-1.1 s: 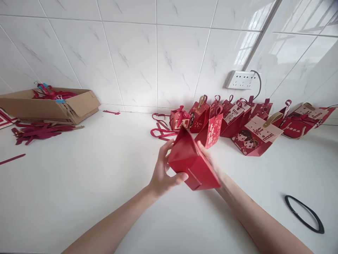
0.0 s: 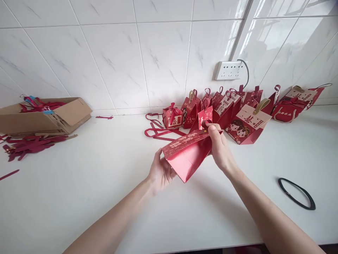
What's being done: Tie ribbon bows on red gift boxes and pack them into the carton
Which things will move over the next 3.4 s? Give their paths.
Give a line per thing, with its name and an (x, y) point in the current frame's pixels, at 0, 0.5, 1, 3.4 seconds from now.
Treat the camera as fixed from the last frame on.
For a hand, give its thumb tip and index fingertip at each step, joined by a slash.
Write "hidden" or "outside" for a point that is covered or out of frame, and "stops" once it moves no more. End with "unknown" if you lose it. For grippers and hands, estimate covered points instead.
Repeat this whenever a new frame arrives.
large red patterned gift box with ribbon loop: (189, 153) (192, 155) (190, 155) (192, 199)
left hand: (166, 145)/(180, 149) (171, 154)/(183, 154) (169, 153)/(180, 150) (187, 167)/(187, 148)

